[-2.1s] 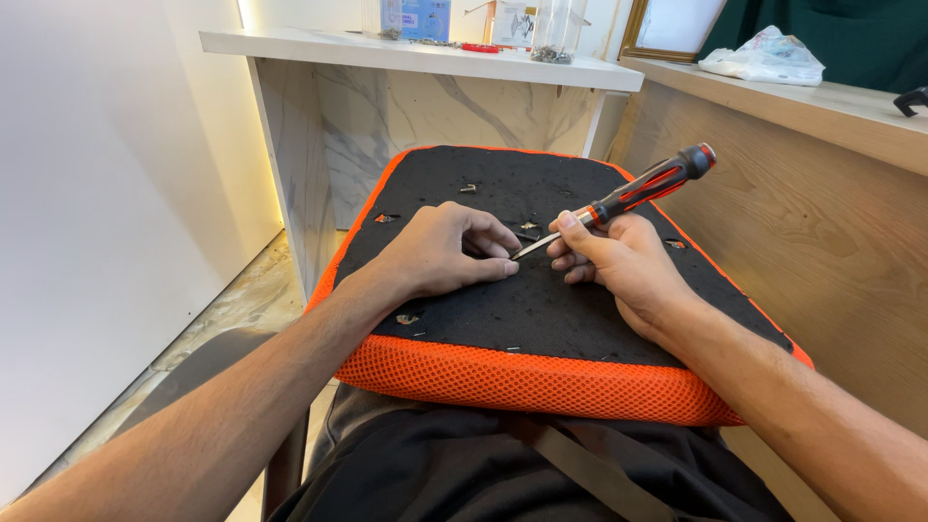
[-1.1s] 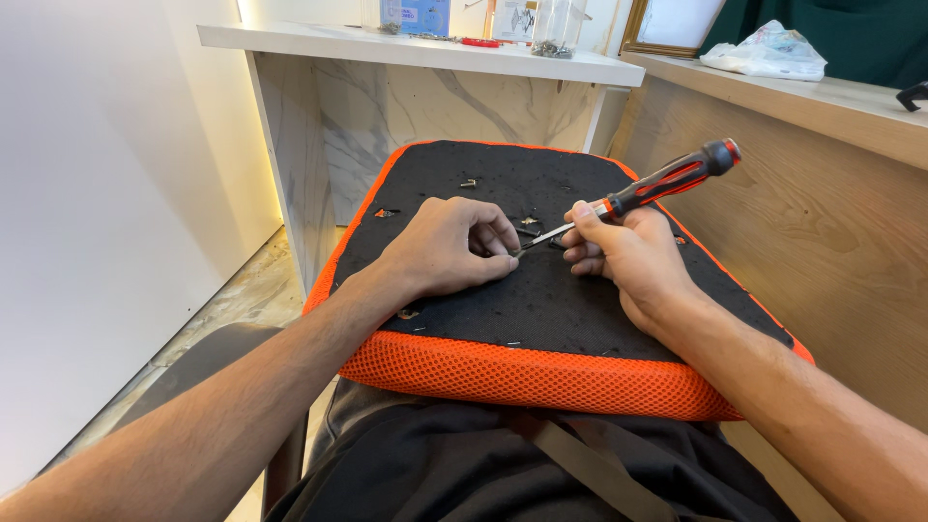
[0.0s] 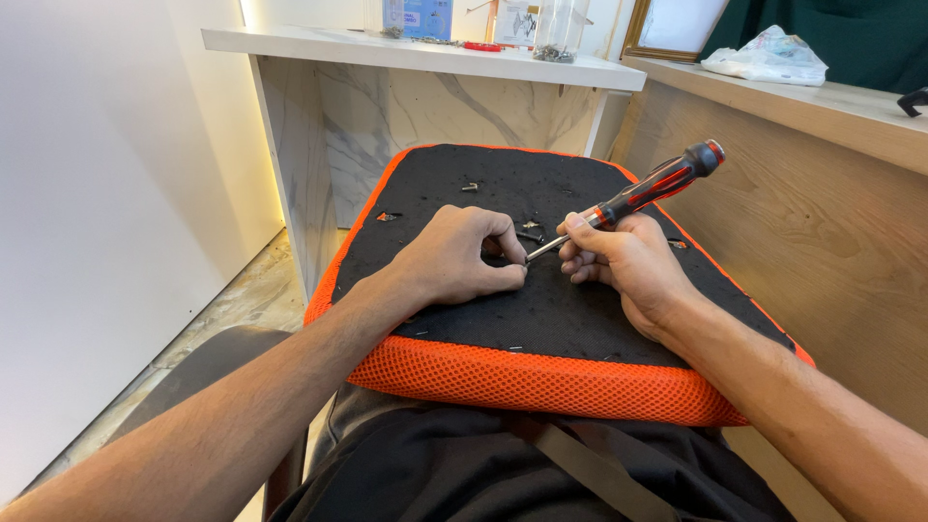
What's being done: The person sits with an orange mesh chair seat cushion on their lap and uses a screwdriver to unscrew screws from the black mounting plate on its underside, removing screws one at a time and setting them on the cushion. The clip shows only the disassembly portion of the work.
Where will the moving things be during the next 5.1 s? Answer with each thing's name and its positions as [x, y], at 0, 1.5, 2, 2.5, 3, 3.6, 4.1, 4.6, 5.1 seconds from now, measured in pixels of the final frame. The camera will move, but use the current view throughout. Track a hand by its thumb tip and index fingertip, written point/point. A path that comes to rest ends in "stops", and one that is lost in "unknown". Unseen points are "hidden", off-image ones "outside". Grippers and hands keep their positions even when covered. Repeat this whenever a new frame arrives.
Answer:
right hand: [572, 217]/[564, 236] [599, 207]/[592, 221] [578, 216]/[577, 235] [579, 215]/[577, 236] [575, 216]/[573, 236] [576, 215]/[574, 235] [578, 217]/[576, 237] stops

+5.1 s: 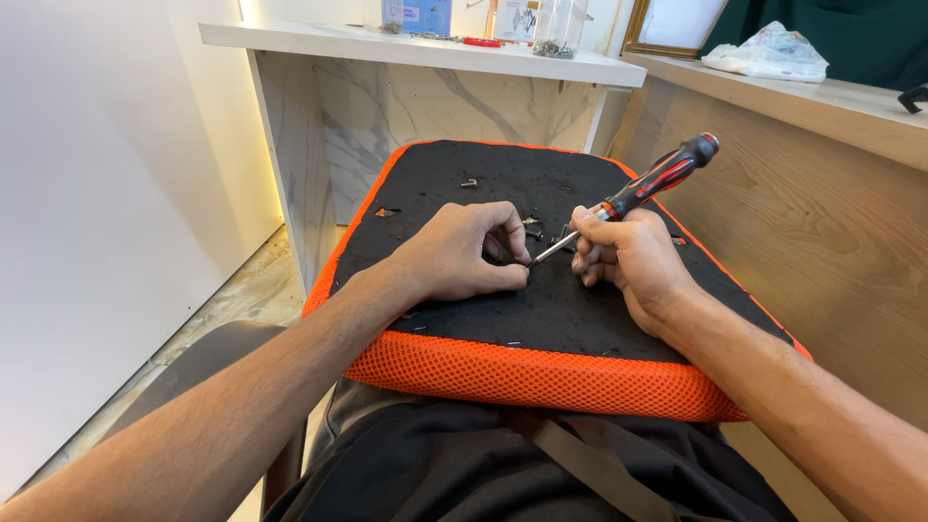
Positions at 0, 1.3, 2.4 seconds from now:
left hand: [520, 278]/[515, 254] [518, 264]/[516, 250] [517, 257]/[519, 250]
right hand: [580, 208]/[581, 235] [585, 205]/[587, 229] [632, 176]/[609, 208]

